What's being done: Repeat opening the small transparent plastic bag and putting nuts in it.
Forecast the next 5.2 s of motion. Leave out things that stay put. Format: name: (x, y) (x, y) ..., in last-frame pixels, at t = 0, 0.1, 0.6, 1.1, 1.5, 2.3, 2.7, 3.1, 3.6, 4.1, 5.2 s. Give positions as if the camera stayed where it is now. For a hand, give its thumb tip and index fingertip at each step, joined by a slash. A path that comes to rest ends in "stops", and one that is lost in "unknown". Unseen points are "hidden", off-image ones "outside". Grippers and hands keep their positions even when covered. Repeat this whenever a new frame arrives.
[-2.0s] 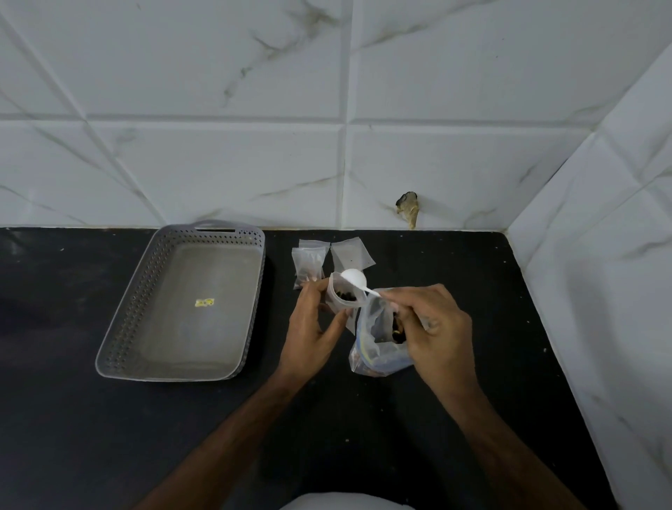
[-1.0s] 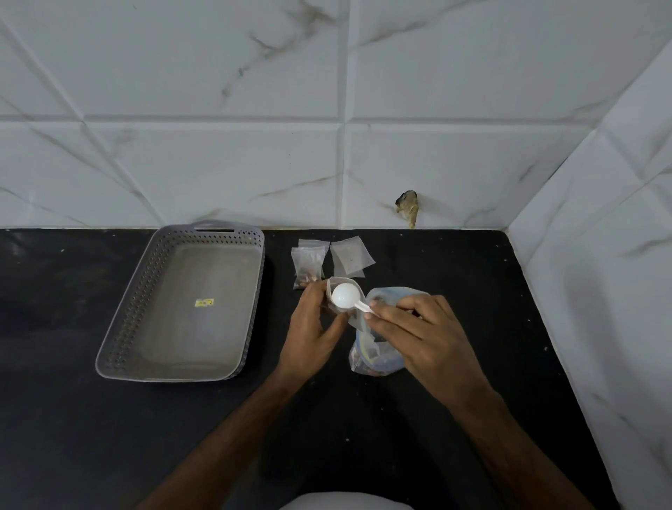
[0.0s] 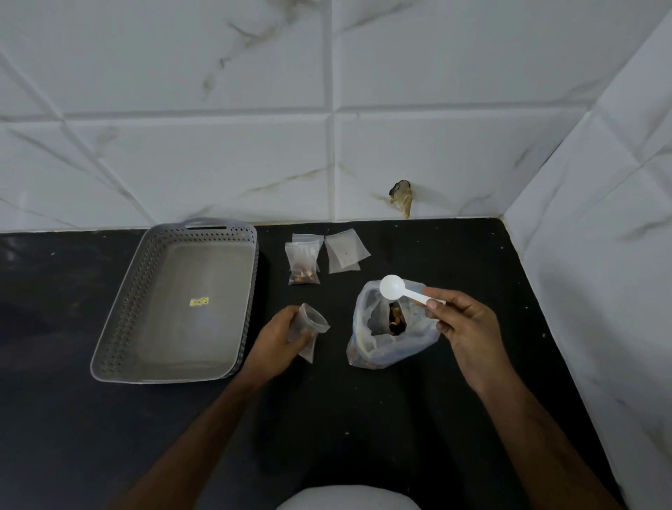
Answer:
white plastic measuring spoon: (405, 292) (410, 301) (412, 304) (422, 317) (415, 319) (418, 322) (414, 319) (405, 323) (400, 326) (401, 318) (402, 315)
small transparent zip bag with nuts: (307, 331) (303, 337) (296, 346) (298, 338) stops
left hand: (313, 333)/(308, 313) (309, 344)/(300, 329) (302, 348)/(292, 334) (370, 318)/(350, 295) (383, 321)/(374, 316) (369, 312)/(373, 312) (377, 314)/(380, 311) (379, 319)/(381, 313) (375, 316)/(375, 307) (372, 313)/(378, 305) (309, 317)/(309, 294)
right hand: (428, 307)/(424, 293) (433, 316)/(428, 303) (434, 318)/(430, 305) (436, 326)/(429, 314) (422, 322)/(417, 311) (422, 324)/(419, 313) (421, 325)/(415, 314) (414, 330)/(407, 320) (407, 331)/(401, 321) (412, 326)/(407, 318) (421, 324)/(414, 315)

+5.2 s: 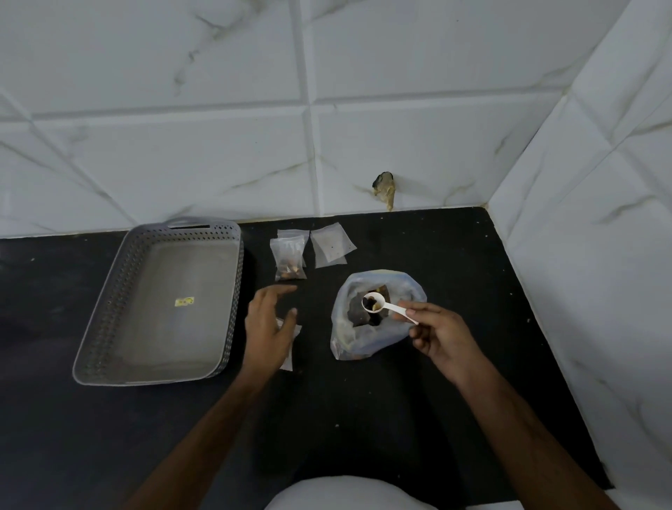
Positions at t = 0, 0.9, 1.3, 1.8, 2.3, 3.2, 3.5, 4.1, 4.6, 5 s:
white plastic measuring spoon: (386, 306) (350, 308) (334, 303) (320, 303) (333, 288) (354, 278) (399, 280) (404, 304) (402, 291) (390, 287)
small transparent zip bag with nuts: (288, 344) (284, 332) (296, 321) (300, 314) (295, 313) (290, 317) (284, 327) (289, 305) stops
left hand: (294, 312)/(293, 289) (297, 332)/(282, 322) (321, 326)/(302, 301) (329, 312)/(308, 283) (333, 308)/(309, 278) (328, 316)/(308, 290) (297, 332)/(287, 306) (313, 316)/(301, 289) (360, 297)/(352, 286) (362, 288)/(357, 287)
right hand: (405, 314)/(398, 306) (370, 315)/(361, 309) (358, 309)/(348, 302) (345, 323)/(327, 305) (363, 293)/(348, 284) (381, 289)/(370, 276) (418, 297)/(413, 283) (417, 312)/(414, 302) (405, 290)/(400, 280) (402, 295)/(396, 296)

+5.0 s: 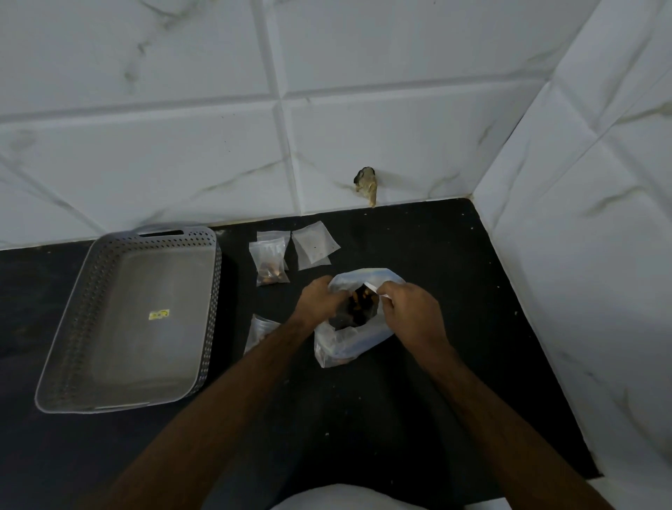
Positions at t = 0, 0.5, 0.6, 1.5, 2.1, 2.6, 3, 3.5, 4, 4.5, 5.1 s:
white plastic measuring spoon: (376, 289) (363, 299) (364, 307) (382, 301) (377, 298) (377, 294) (372, 296) (374, 298) (374, 300) (374, 296) (344, 303)
small transparent zip bag with nuts: (259, 332) (259, 332) (259, 332) (259, 332) (259, 332) (259, 332) (259, 332) (259, 332) (259, 332) (259, 332) (251, 350)
left hand: (347, 291)/(343, 288) (346, 288)/(339, 280) (344, 286)/(337, 280) (341, 298)/(341, 295) (353, 302)/(352, 292) (348, 295)/(349, 272) (337, 298)/(346, 283) (342, 294)/(341, 279) (338, 287)/(337, 273) (334, 295)/(329, 271) (284, 348)/(239, 323)
right hand: (388, 297)/(382, 298) (378, 308)/(373, 299) (380, 306)/(370, 303) (385, 305)/(381, 299) (390, 303)/(387, 295) (389, 298)/(387, 290) (383, 301)/(381, 294) (387, 306)/(382, 298) (389, 309)/(385, 300) (391, 307)/(386, 298) (363, 311)/(357, 302)

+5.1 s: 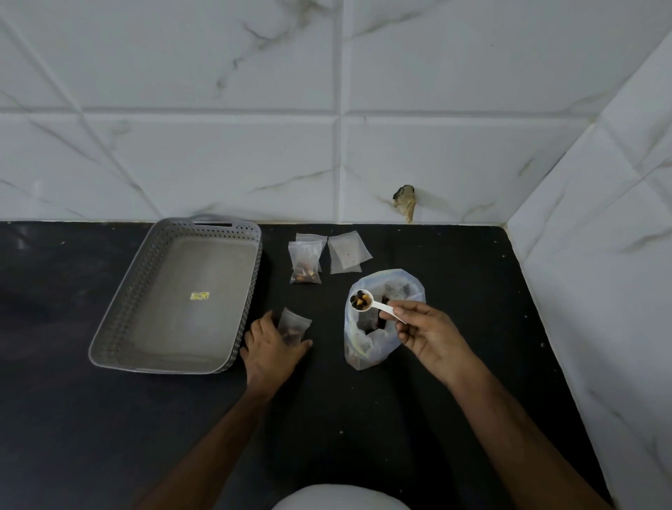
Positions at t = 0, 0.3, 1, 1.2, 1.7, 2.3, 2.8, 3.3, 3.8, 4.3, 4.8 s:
white plastic measuring spoon: (375, 305) (360, 308) (343, 296) (343, 294) (344, 290) (399, 274) (395, 313) (396, 316) stops
small transparent zip bag with nuts: (292, 329) (296, 326) (314, 318) (319, 310) (330, 304) (330, 298) (335, 300) (343, 299) (349, 296) (353, 297) (355, 296)
left hand: (310, 343)/(271, 314) (308, 331)/(283, 317) (321, 326)/(309, 297) (328, 315)/(314, 285) (339, 303)/(326, 270) (338, 303)/(326, 271) (343, 305)/(335, 276) (350, 306)/(340, 275) (354, 305)/(345, 268) (334, 286)/(329, 282) (333, 285)/(329, 279)
right hand: (393, 315)/(387, 306) (379, 317)/(373, 309) (367, 302)/(360, 295) (371, 296)/(360, 289) (376, 302)/(361, 293) (420, 285)/(418, 273) (404, 316)/(408, 309) (411, 333)/(404, 322) (365, 304)/(360, 286) (376, 287)/(372, 289) (372, 293)/(371, 293)

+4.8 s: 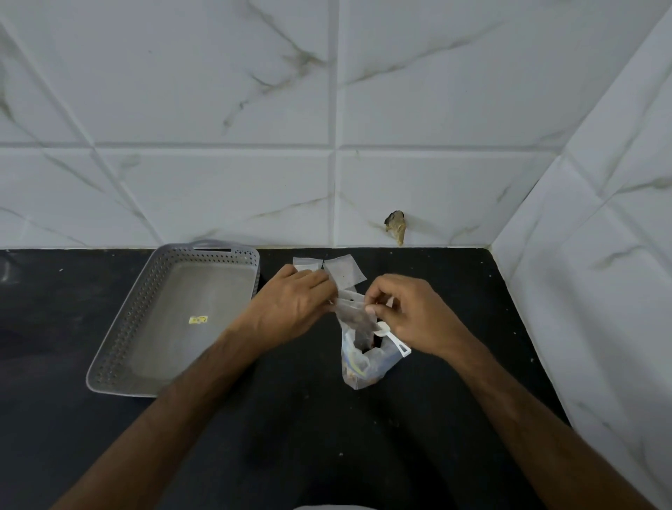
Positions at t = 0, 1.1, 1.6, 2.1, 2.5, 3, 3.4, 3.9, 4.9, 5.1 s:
small transparent zip bag with nuts: (353, 312) (347, 292) (361, 292) (356, 303) (359, 304) (359, 302) (352, 298) (336, 314) (321, 328) (318, 328)
left hand: (332, 304)/(328, 298) (357, 312)/(356, 289) (346, 290)/(351, 289) (347, 282)/(346, 282) (348, 286)/(349, 282) (338, 279)/(343, 279) (349, 283)/(349, 278) (338, 292)/(336, 292) (307, 298)/(307, 292) (307, 299)/(305, 297)
right hand: (369, 310)/(368, 309) (356, 286)/(357, 290) (367, 285)/(367, 286) (355, 293)/(359, 291) (359, 288)/(361, 286) (362, 284)/(364, 282) (362, 283)/(363, 282) (351, 293)/(352, 292) (326, 294)/(329, 294) (326, 300)/(331, 301)

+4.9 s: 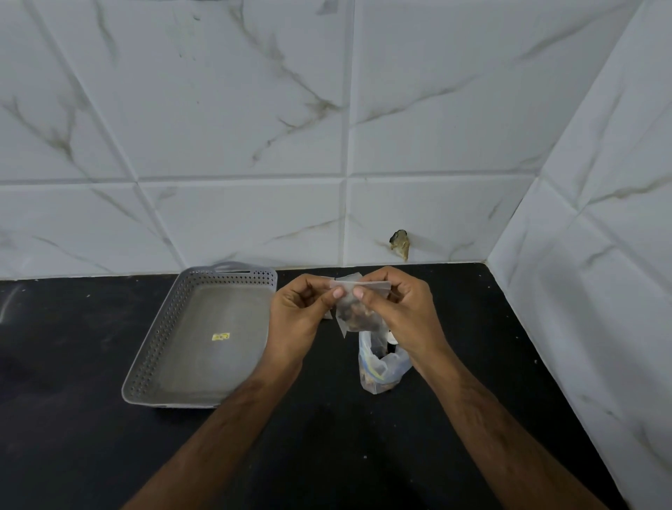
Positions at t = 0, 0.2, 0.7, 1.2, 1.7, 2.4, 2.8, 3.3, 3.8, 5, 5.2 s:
small transparent zip bag with nuts: (360, 308) (358, 308) (348, 298) (328, 291) (323, 303) stops
empty small transparent zip bag: (351, 278) (351, 278) (351, 278) (351, 278) (351, 278) (353, 283) (355, 288) (376, 272) (353, 353) (359, 346) (365, 336)
left hand: (340, 293)/(339, 288) (340, 294)/(338, 292) (328, 284)/(326, 287) (310, 280)/(306, 282) (306, 293)/(306, 293) (305, 287)/(301, 275) (328, 304)/(331, 291) (344, 289)/(340, 282) (354, 340)/(352, 324) (358, 346)/(354, 352) (355, 349)/(347, 358)
right hand: (355, 290)/(358, 289) (355, 295)/(360, 295) (355, 291)/(361, 287) (338, 277)/(343, 278) (337, 292)/(335, 293) (368, 277)/(366, 274) (370, 291)/(374, 293) (389, 286)/(388, 280) (385, 338)/(374, 327) (368, 345)/(367, 345) (378, 337)/(381, 339)

